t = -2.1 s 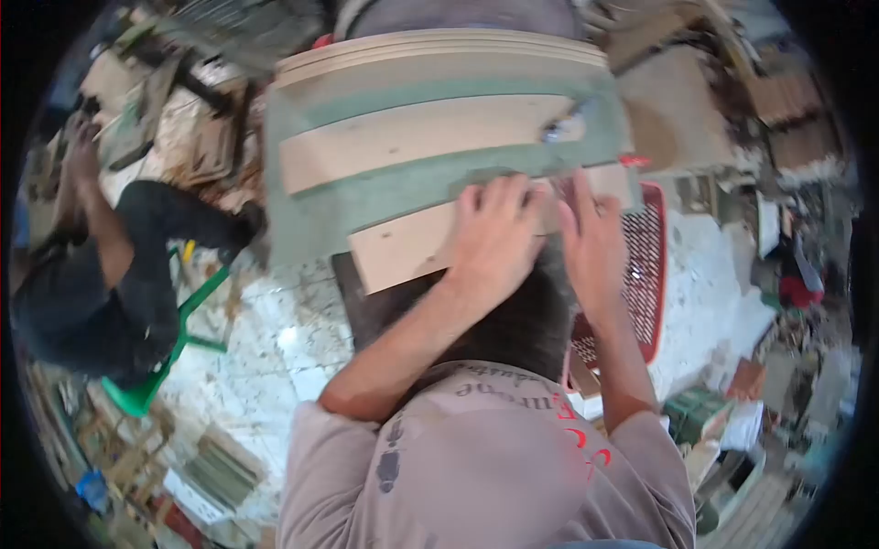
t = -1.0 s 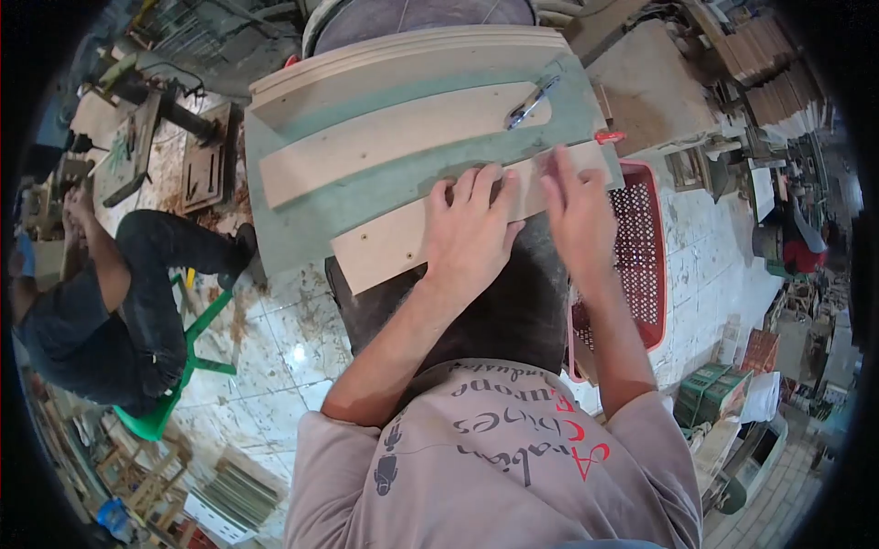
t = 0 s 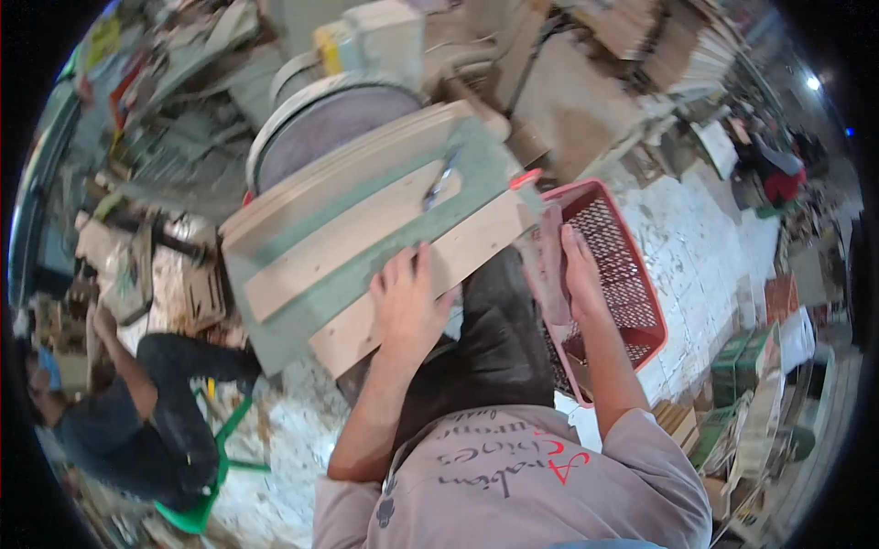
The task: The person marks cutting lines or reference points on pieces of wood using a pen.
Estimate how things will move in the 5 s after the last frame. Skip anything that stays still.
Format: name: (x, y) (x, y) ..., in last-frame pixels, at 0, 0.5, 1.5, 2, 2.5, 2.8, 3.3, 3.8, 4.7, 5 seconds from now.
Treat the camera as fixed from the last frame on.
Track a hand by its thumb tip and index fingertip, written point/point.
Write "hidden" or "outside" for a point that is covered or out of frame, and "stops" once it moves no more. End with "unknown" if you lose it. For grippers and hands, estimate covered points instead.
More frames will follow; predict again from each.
small sanding block: (552, 226) (614, 204) (613, 76) (639, 72) hidden hidden hidden hidden hidden hidden
rectangular wooden board: (429, 279) (432, 274) (433, 290) (432, 271) (533, 154) (586, 209) (575, 232) (560, 233) (586, 258) (576, 258)
left hand: (455, 293)/(428, 244) (452, 294)/(426, 244) (451, 296)/(430, 236) (452, 296)/(426, 243) (536, 156)/(535, 147) (599, 117)/(602, 134) (568, 120)/(583, 153) (519, 125)/(567, 132) (554, 230)/(565, 134) (558, 298)/(561, 163)
right hand: (567, 223)/(550, 228) (613, 188)/(599, 187) (621, 82)/(627, 83) (560, 241)/(569, 225) (520, 295)/(562, 224) (568, 324)/(610, 280) (565, 341)/(603, 284) (544, 348)/(572, 288) (621, 400)/(564, 367) (609, 408)/(552, 373)

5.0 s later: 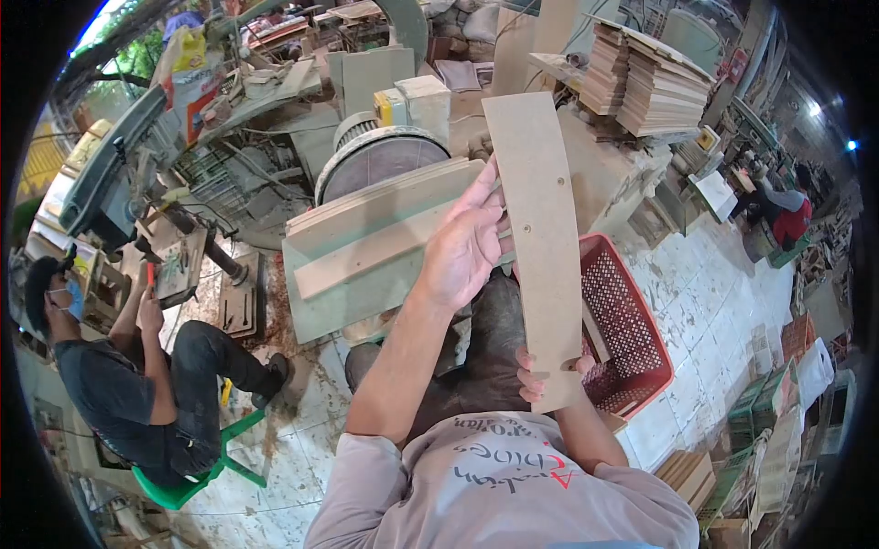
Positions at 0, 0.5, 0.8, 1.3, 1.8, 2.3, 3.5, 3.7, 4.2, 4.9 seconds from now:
rectangular wooden board: (543, 240) (444, 260) (386, 302) (396, 293) (397, 292) (397, 292) (370, 319) (346, 352) (367, 322) (328, 311)
wooden template with rounded end: (385, 246) (385, 246) (385, 246) (385, 246) (382, 254) (385, 244) (522, 143) (534, 139) (530, 143) (417, 275)
ballpoint pen: (459, 212) (459, 212) (459, 212) (457, 214) (465, 201) (465, 190) hidden hidden hidden (523, 240)
left hand: (500, 207)/(504, 154) (450, 296)/(424, 231) (405, 309)/(409, 259) (421, 294)/(420, 254) (308, 289)/(296, 264) (298, 269)/(286, 257) (382, 340)/(367, 297) (363, 351)/(314, 315) (340, 325)/(343, 321) (335, 323)/(338, 323)
right hand: (586, 369)/(531, 332) (449, 381)/(439, 329) (501, 262)/(498, 244) (474, 206)/(466, 200) (468, 225)/(453, 195) (478, 223)/(462, 187) (579, 314)/(545, 283) (584, 305)/(538, 280) (583, 293)/(554, 266) (521, 270)/(502, 241)

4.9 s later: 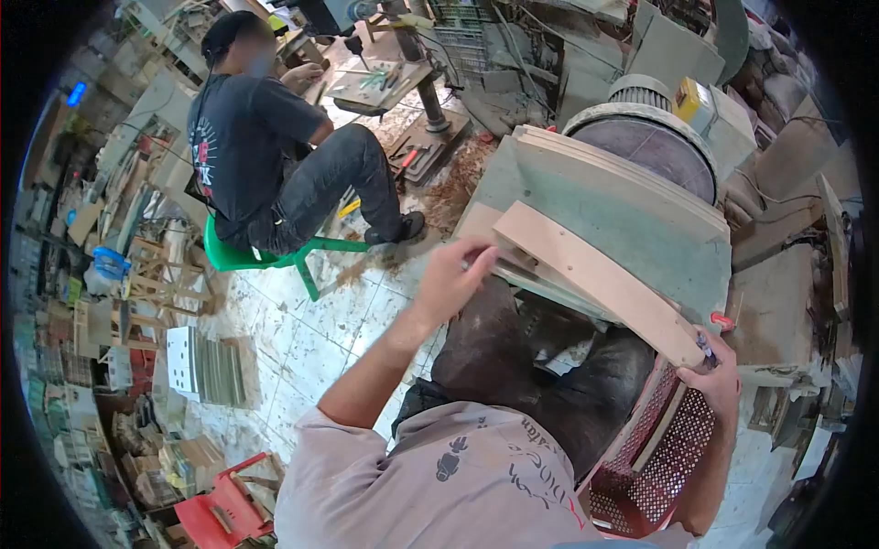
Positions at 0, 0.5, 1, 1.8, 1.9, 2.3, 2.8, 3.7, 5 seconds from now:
rectangular wooden board: (501, 244) (597, 304) (569, 291) (570, 289) (569, 290) (569, 288) (572, 289) (577, 296) (582, 283)
wooden template with rounded end: (602, 279) (600, 285) (579, 274) (577, 267) (576, 270) (579, 269) (580, 270) (595, 275) (604, 280)
ballpoint pen: (706, 350) (682, 320) (670, 303) (685, 306) (683, 307) (705, 313) (701, 318) (669, 330) hidden
left hand: (499, 263)/(501, 261) (498, 272)/(518, 210) (478, 258)/(489, 201) (478, 255)/(493, 203) (479, 256)/(495, 204) (477, 246)/(474, 205) (466, 226)/(471, 209) (477, 251)/(499, 221) (470, 211)/(471, 213)
right hand: (681, 376)/(692, 331) (667, 358)/(680, 309) (657, 348)/(670, 296) (668, 349)/(682, 296) (669, 349)/(682, 298) (684, 336)/(696, 310) (690, 319)/(687, 326) (667, 341)/(674, 302) (692, 324)/(690, 328)

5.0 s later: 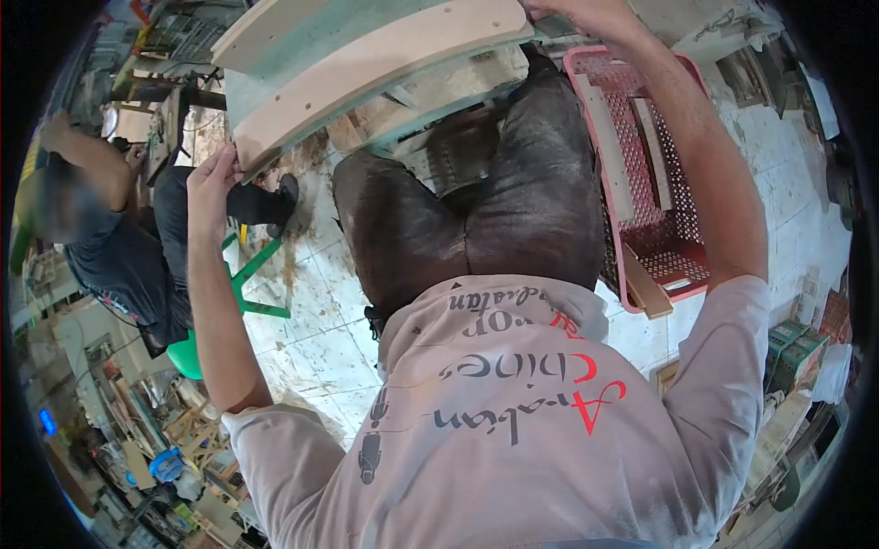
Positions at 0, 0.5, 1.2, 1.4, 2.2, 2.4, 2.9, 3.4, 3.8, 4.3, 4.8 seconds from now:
rectangular wooden board: (380, 84) (376, 86) (376, 85) (374, 88) (332, 110) (330, 102) (332, 106) (370, 82) (383, 90) (383, 82) (393, 49)
wooden template with rounded end: (374, 58) (368, 61) (367, 61) (365, 64) (321, 89) (319, 82) (320, 84) (361, 60) (376, 67) (376, 60) (391, 39)
ballpoint pen: hidden outside outside outside (451, 17) (450, 22) (448, 27) outside outside outside outside
left hand: (228, 148)/(241, 145) (236, 148)/(242, 144) (236, 148)/(243, 143) (235, 148)/(242, 141) (240, 148)/(235, 134) (253, 160)/(239, 126) (249, 165)/(243, 132) (250, 147)/(235, 122) (236, 147)/(241, 142) (237, 139)/(228, 127) (493, 41)/outside
right hand: (533, 5)/(540, 12) (526, 8)/(539, 10) (527, 12)/(543, 19) (524, 7)/(533, 10) (470, 46)/(430, 8) (470, 48)/(425, 9) (465, 39)/(424, 7) outside (521, 3)/(529, 12) stops

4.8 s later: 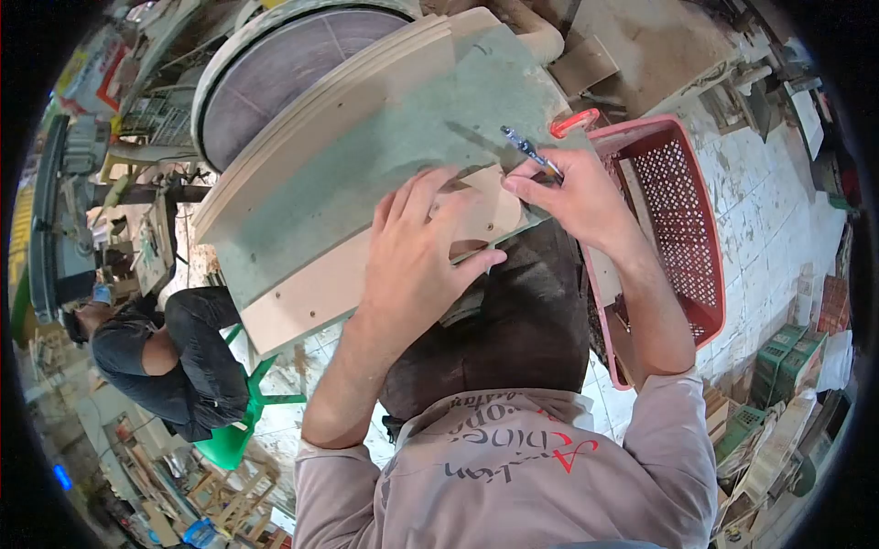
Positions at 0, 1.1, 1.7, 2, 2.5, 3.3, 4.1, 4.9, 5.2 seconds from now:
rectangular wooden board: (385, 272) (394, 220) (393, 222) (392, 223) (394, 227) (404, 208) stops
wooden template with rounded end: (380, 257) (401, 241) (398, 239) (398, 239) (400, 245) (418, 232) stops
ballpoint pen: (533, 154) (566, 138) (548, 130) (548, 133) (558, 137) (591, 165) (607, 194) (592, 198) (589, 201)
left hand: (484, 253)/(474, 199) (493, 253)/(483, 206) (493, 244)/(489, 206) (492, 244)/(488, 207) (497, 257)/(487, 212) (493, 254)/(486, 209) (486, 249)/(477, 207) unknown
right hand: (512, 185)/(518, 183) (511, 162)/(520, 144) (494, 154)/(509, 148) (488, 159)/(505, 153) (496, 155)/(512, 154) (526, 168)/(537, 167) (544, 192)/(551, 185) (535, 188)/(541, 182) (535, 192)/(541, 185)

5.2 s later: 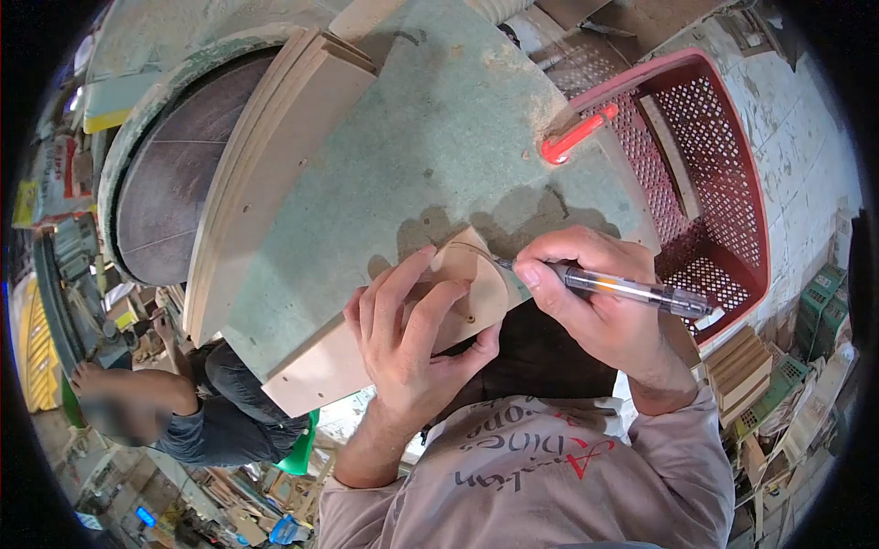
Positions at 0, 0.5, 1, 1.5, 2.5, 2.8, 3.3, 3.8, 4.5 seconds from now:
rectangular wooden board: (367, 302) (368, 302) (369, 299) (367, 300) (360, 315) (359, 313) (358, 314) (360, 314) (353, 388)
wooden template with rounded end: (390, 332) (390, 331) (393, 329) (391, 330) (386, 343) (385, 342) (384, 342) (385, 340) (338, 371)
ballpoint pen: (604, 283) (615, 288) (612, 300) (585, 358) (604, 341) (603, 338) (609, 331) (616, 266) (595, 390)
left hand: (478, 320)/(461, 289) (481, 319)/(462, 286) (467, 323)/(450, 288) (478, 320)/(460, 287) (476, 319)/(463, 288) (477, 321)/(463, 288) (477, 322)/(463, 288) (477, 320)/(461, 288) (411, 380)/(371, 340)
right hand: (523, 278)/(532, 261) (531, 280)/(541, 268) (533, 289)/(541, 277) (523, 322)/(542, 305) (530, 328)/(545, 315) (527, 327)/(541, 314) (526, 326)/(541, 316) (520, 293)/(536, 273) (568, 367)/(553, 345)

